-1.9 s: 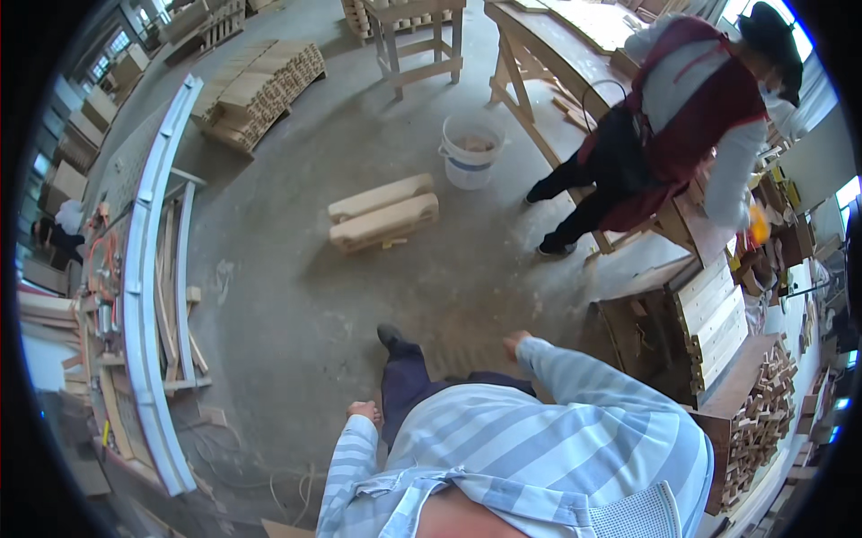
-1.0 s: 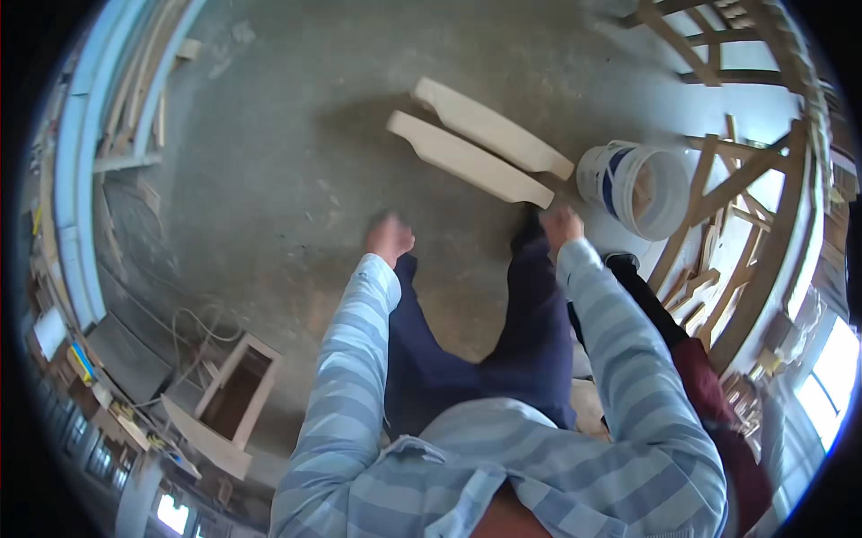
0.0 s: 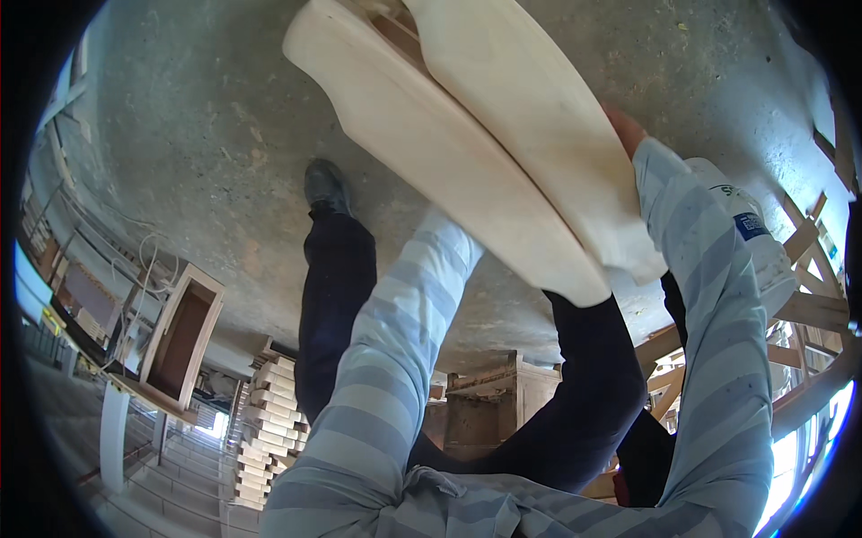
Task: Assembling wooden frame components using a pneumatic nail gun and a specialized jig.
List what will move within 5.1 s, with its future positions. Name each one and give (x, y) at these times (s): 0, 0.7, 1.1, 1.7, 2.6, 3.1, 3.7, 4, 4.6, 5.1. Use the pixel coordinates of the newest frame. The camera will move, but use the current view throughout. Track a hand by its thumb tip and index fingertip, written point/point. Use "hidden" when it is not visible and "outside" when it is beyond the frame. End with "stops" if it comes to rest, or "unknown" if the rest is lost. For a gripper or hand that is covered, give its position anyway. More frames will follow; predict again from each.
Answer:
carved wooden frame: (438, 155) (164, 421) (128, 399) (67, 383) hidden hidden hidden hidden hidden hidden
carved wooden frame: (545, 121) outside hidden hidden hidden hidden hidden hidden hidden hidden
left hand: (449, 148)/(488, 130) (239, 409)/(277, 406) (190, 414)/(205, 397) (90, 376)/(87, 354) unknown
right hand: (553, 100)/(535, 99) (181, 399)/(213, 342) unknown

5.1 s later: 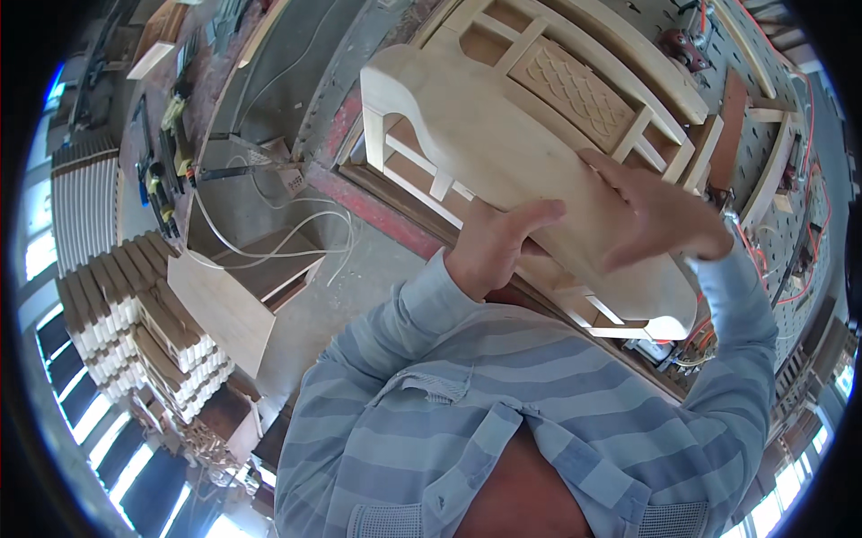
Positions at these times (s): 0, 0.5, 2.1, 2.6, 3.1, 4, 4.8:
carved wooden frame: (519, 195) (613, 149) hidden (693, 213) (694, 218) (674, 127) (650, 82)
pale flat wooden plank: (427, 118) (427, 118) (437, 109) (445, 122) (445, 122) (441, 109) (430, 123)
reddish-brown flat wooden plank: (595, 247) (595, 247) (595, 247) (591, 222) (609, 226) (599, 235) (599, 235)
left hand: (558, 205)/(549, 182) (704, 231)/(703, 189) (434, 148)/(401, 122) (549, 263)/(536, 225) (576, 259)/(559, 223) (429, 155)/(400, 127) (597, 113)/(590, 106)
right hand: (600, 257)/(584, 166) (679, 248)/(727, 149) unknown

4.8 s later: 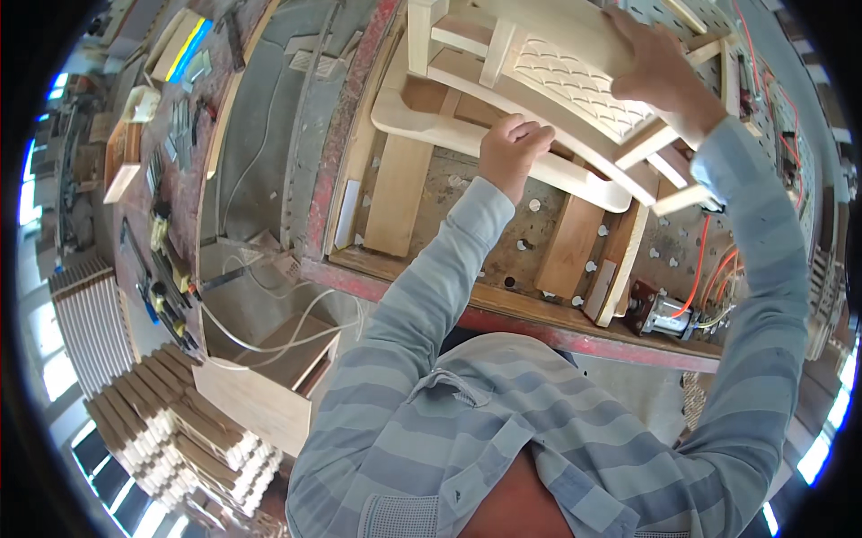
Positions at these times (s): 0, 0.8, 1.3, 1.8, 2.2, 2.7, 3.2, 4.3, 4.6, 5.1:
carved wooden frame: (485, 124) (485, 124) (485, 124) (485, 124) (530, 98) (548, 92) (538, 102) (537, 114) (526, 119) (528, 118)
carved wooden frame: (579, 87) (496, 227) (492, 233) stops
left hand: (541, 135)/(534, 127) (445, 274)/(454, 282) (441, 286)/(445, 288) (464, 217)/(456, 199) (479, 107)/(458, 96) (476, 128)/(445, 139) (457, 43)/(431, 46) (406, 56)/(417, 56) (395, 51)/(408, 50) (392, 50)/(406, 50)
right hand: (618, 78)/(603, 19) (556, 207)/(520, 159) (535, 209)/(506, 176) (528, 192)/(523, 176) (596, 167)/(598, 163) (578, 182)/(582, 184) (604, 96)/(617, 107) (618, 128)/(625, 124) (622, 131)/(630, 128) (629, 153)/(633, 148)

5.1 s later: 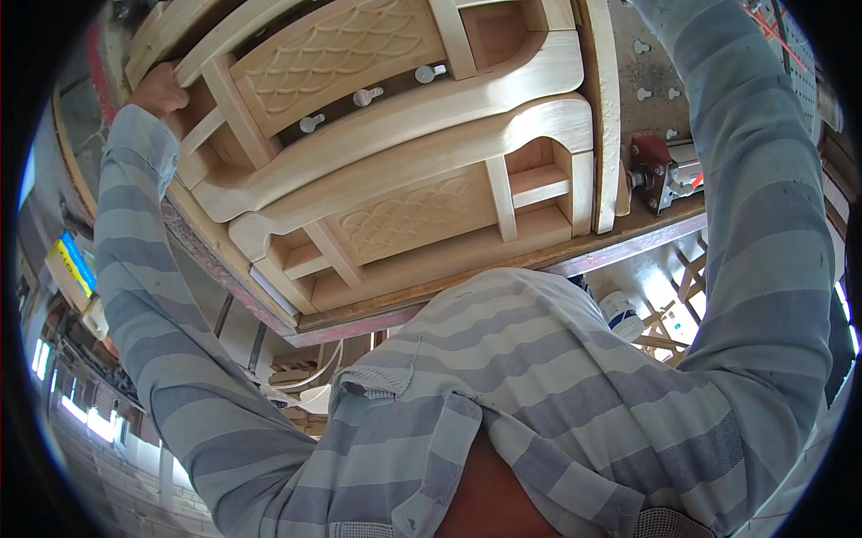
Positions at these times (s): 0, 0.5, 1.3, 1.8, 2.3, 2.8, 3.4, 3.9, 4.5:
carved wooden frame: (339, 56) (340, 59) (340, 60) (337, 60) (338, 63) (344, 61) (358, 54) stops
left hand: (175, 98)/(189, 75) (185, 95)/(200, 75) (184, 103)/(199, 75) (186, 102)/(199, 70) (187, 104)/(197, 74) (192, 97)/(199, 71) (203, 92)/(204, 81) (210, 88)/(211, 76) (211, 88)/(211, 71)

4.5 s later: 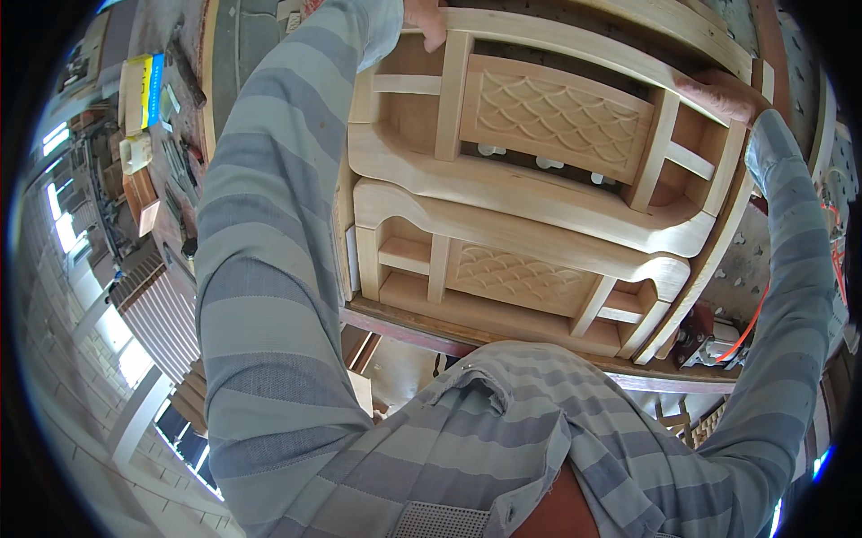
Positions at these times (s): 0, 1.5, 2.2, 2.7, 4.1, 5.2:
carved wooden frame: (555, 118) (557, 115) (571, 111) (559, 111) (553, 116) (550, 116)
left hand: (425, 47)/(426, 30) (439, 46)/(436, 35) (551, 216)/(540, 185) (593, 224)/(578, 198) (392, 46)/(397, 27) (381, 42)/(394, 30)
right hand: (678, 84)/(688, 96) (689, 116)/(686, 97) (690, 114)/(686, 90) (691, 114)/(692, 90) (686, 113)/(689, 102) (694, 119)/(699, 115)

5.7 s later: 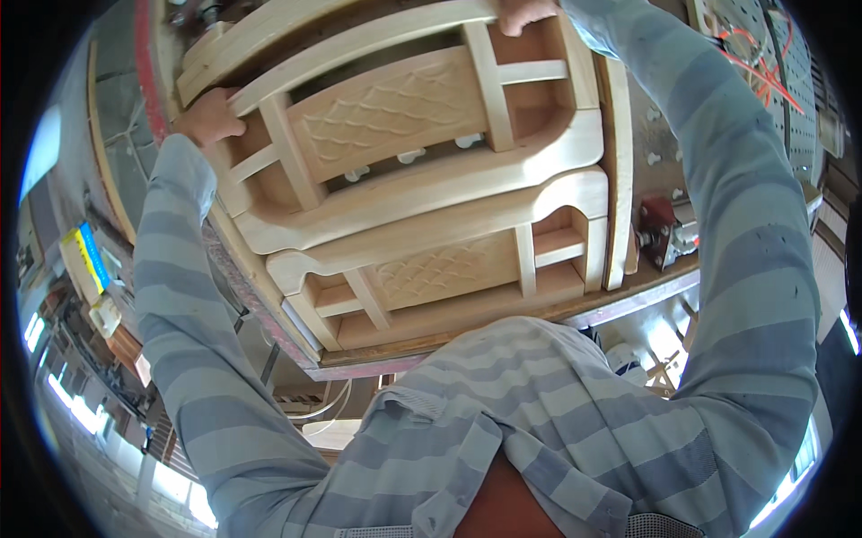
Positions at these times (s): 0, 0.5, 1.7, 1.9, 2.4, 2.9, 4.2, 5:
carved wooden frame: (388, 114) (405, 109) (405, 109) (382, 107) (399, 105) (398, 108) (386, 102) (386, 102)
left hand: (235, 127)/(246, 102) (340, 186)/(317, 146) (419, 187)/(398, 157) (481, 150)/(458, 117) (426, 227)/(409, 172) (431, 212)/(431, 156) (396, 192)/(386, 156) (398, 191)/(395, 156)
right hand: (512, 32)/(528, 25) (554, 58)/(560, 22) (546, 40)/(543, 1) (546, 26)/outside (531, 31)/(527, 10) (607, 119)/(619, 88) (730, 222)/(733, 220) (741, 182)/(745, 182)

